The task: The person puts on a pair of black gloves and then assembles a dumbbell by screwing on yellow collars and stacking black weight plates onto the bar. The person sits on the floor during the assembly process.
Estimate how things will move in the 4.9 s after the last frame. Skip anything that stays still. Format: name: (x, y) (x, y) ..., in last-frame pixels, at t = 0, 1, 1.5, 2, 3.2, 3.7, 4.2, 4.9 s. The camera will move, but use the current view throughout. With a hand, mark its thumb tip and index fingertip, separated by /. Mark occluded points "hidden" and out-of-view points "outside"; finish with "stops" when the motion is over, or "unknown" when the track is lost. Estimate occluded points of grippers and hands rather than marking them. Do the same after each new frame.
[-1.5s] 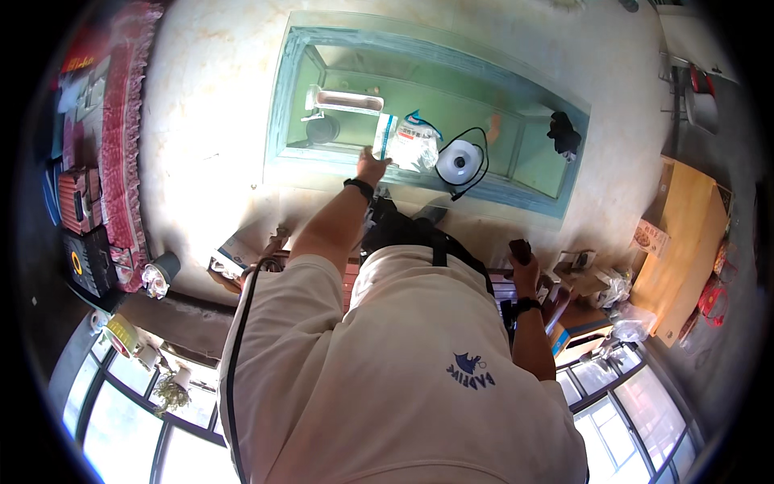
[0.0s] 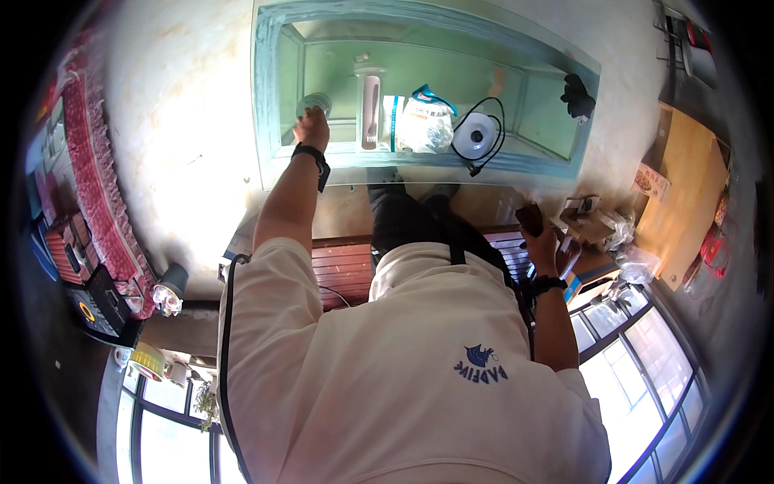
long translucent plastic tray: (370, 106) (436, 119) (618, 172) (665, 170) (717, 153) (735, 171) (741, 170) (743, 163)
brown cleaning rag: (530, 219) (548, 260) (577, 265) (593, 269) (692, 165) (719, 163) (729, 173) (734, 170)
small white tube: hidden hidden hidden hidden hidden (721, 156) (732, 151) (734, 147)
left hand: (320, 119)/(318, 113) (405, 118)/(392, 108) (567, 150)/(567, 142) (631, 148)/(631, 142) (701, 137)/(701, 135) (721, 157)/(721, 156) (732, 152)/(732, 151) (735, 146)/(734, 145)
right hand: (521, 228)/(534, 213) (547, 262)/(550, 258) (575, 266)/(575, 267) (595, 266)/(592, 265) (692, 164)/(690, 162) (719, 161)/(719, 160) (728, 169)/(728, 170) (733, 170)/(734, 173)

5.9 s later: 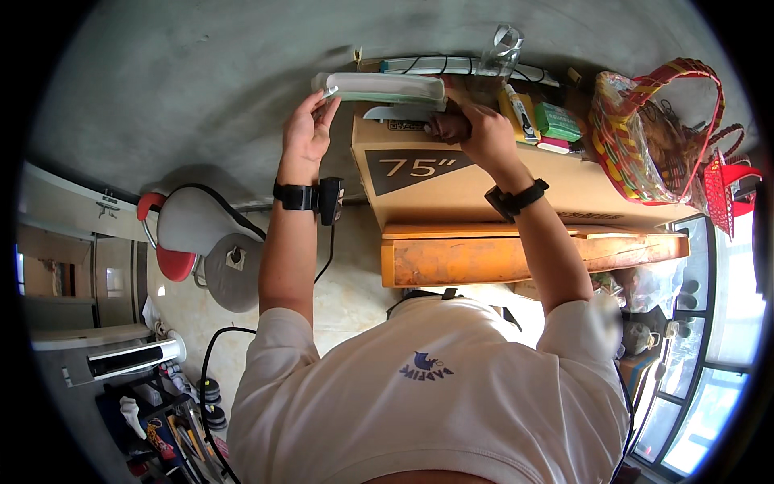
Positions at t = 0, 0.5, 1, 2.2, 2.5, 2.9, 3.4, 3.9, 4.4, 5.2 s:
long translucent plastic tray: (382, 88) (401, 89) (414, 91) (413, 102) (413, 102) (413, 102) hidden hidden hidden hidden
brown cleaning rag: (449, 126) (454, 132) (450, 127) (452, 130) (443, 119) (438, 114) (427, 452) outside outside outside
small white tube: (329, 92) (351, 97) (351, 94) hidden hidden hidden hidden hidden hidden hidden
left hand: (318, 92)/(320, 96) (339, 93)/(341, 98) (358, 94)/(355, 96) (313, 158)/(312, 157) (332, 324)/(331, 327) (482, 412)/(482, 412) (463, 450)/(462, 449) outside outside outside
right hand: (461, 129)/(461, 115) (460, 135)/(458, 116) (458, 131)/(463, 117) (464, 131)/(460, 109) (444, 118)/(446, 106) (439, 117)/(432, 96) (429, 456)/(424, 453) outside outside outside

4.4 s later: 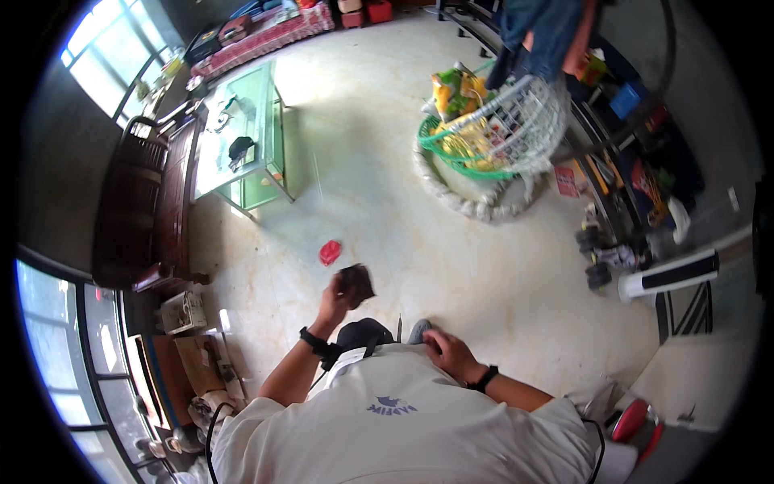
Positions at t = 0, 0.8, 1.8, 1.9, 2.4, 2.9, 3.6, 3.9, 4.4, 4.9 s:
brown cleaning rag: (356, 284) (299, 172) (364, 245) (355, 242) (399, 283) (393, 278) (384, 271) (423, 294) (476, 315) (556, 330)
left hand: (353, 290)/(349, 279) (298, 172)/(296, 173) (362, 247)/(359, 258) (357, 243)/(354, 254) (395, 286)/(389, 289) (370, 323)/(374, 327) (396, 284)/(406, 279) (441, 295)/(436, 289) (487, 326)/(489, 312) (563, 337)/(568, 324)
right hand: (426, 349)/(427, 337) (430, 173)/(419, 169) (378, 100)/(370, 105) (376, 101)/(369, 106) (295, 121)/(296, 120) (174, 254)/(167, 261) (152, 388)/(148, 396) outside (405, 460)/(403, 460) (453, 446)/(448, 448)

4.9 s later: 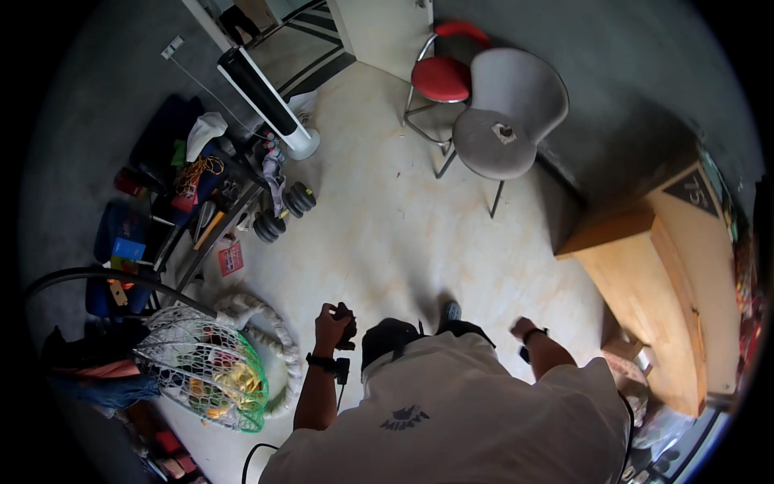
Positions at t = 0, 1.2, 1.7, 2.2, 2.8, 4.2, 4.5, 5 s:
brown cleaning rag: (346, 327) (285, 132) (252, 161) (235, 157) (264, 190) (295, 201) (300, 199) (295, 193)
left hand: (351, 316)/(337, 309) (284, 133)/(282, 134) (258, 168)/(256, 169) (233, 162)/(234, 164) (258, 197)/(260, 198) (276, 196)/(278, 195) (296, 197)/(293, 186) (294, 195)/(293, 187)
right hand: (511, 330)/(515, 330) (289, 130)/(288, 132) (248, 157)/(250, 156) (235, 150)/(241, 149) (267, 181)/(277, 183) (299, 196)/(298, 191) (306, 196)/(301, 189) (296, 190)/(301, 183)

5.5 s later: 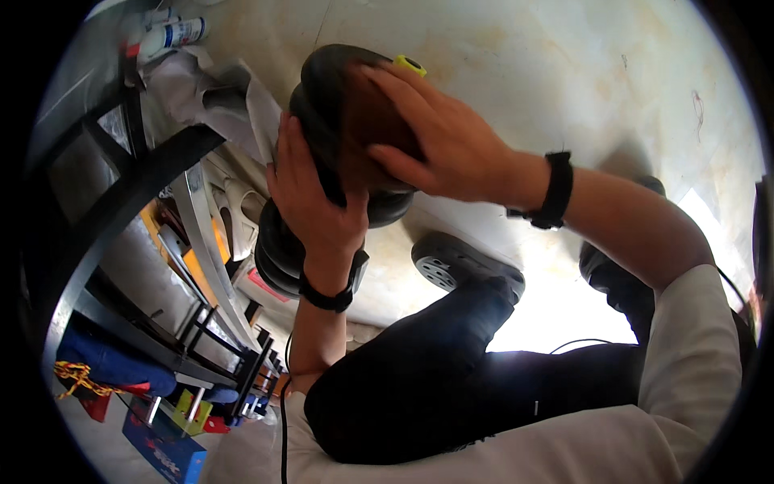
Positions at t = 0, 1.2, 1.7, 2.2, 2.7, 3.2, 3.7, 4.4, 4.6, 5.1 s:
brown cleaning rag: (375, 127) (323, 155) (335, 47) (359, 173) (300, 114) (400, 196) (380, 149) (401, 116) (429, 161) (443, 118)
dumbbell with black plates: (324, 181) (355, 206) (347, 189) (325, 216) (331, 211) (336, 242) (363, 233) (373, 222) (369, 244) (365, 243)
left hand: (363, 168)/(294, 120) (363, 177)/(277, 130) (340, 43)/(339, 33) (399, 229)/(376, 199) (327, 134)/(315, 99) (394, 211)/(390, 178) (374, 172)/(373, 142) (393, 127)/(396, 111) (425, 204)/(429, 177) (361, 244)/(336, 211)
right hand: (383, 152)/(366, 77) (332, 144)/(324, 130) (324, 46)/(326, 50) (415, 214)/(385, 183) (321, 111)/(338, 102) (417, 200)/(391, 164) (417, 157)/(416, 143) (410, 112)/(417, 108) (465, 180)/(443, 160) (448, 116)/(465, 123)

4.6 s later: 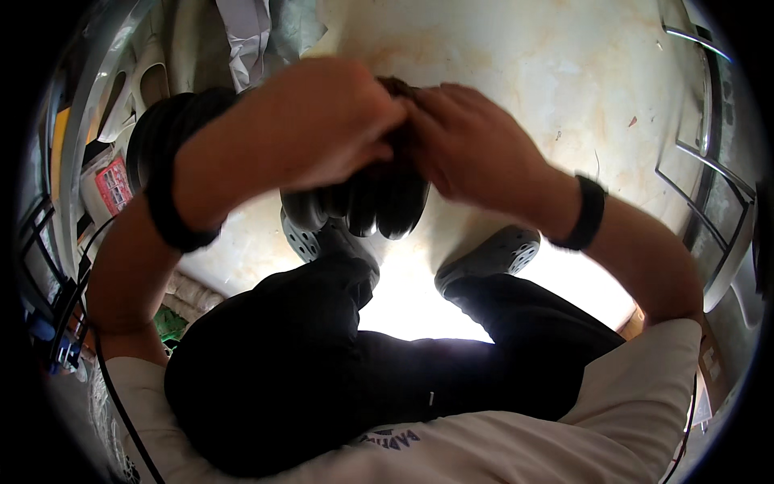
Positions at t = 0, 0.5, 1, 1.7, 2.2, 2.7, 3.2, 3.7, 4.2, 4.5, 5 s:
brown cleaning rag: (399, 106) (400, 89) (341, 113) (329, 127) (275, 99) (464, 151) (507, 66) stops
dumbbell with black plates: (284, 157) (275, 156) (256, 156) (274, 97) (259, 60) (261, 53) (261, 58) stops
yellow dumbbell collar: (437, 63) (437, 63) hidden hidden hidden hidden (413, 40) (411, 38) (409, 38) (401, 31) (400, 35)
left hand: (366, 144)/(384, 121) (271, 156)/(265, 107) (294, 199)/(294, 137) (275, 111)/(275, 76) (297, 55)/(297, 40) (271, 94)/(272, 64) (283, 56)/(275, 30) (271, 64)/(264, 39) (271, 68)/(265, 43) (272, 64)/(266, 40) (274, 61)/(269, 37)
right hand: (418, 140)/(408, 114) (409, 90)/(411, 106) (362, 147)/(361, 129) (354, 124)/(344, 102) (286, 114)/(278, 95) (468, 148)/(473, 143) (427, 41)/(417, 19) (420, 25)/(410, 50) (418, 21)/(408, 54) (421, 21)/(416, 39) (421, 27)/(418, 32)

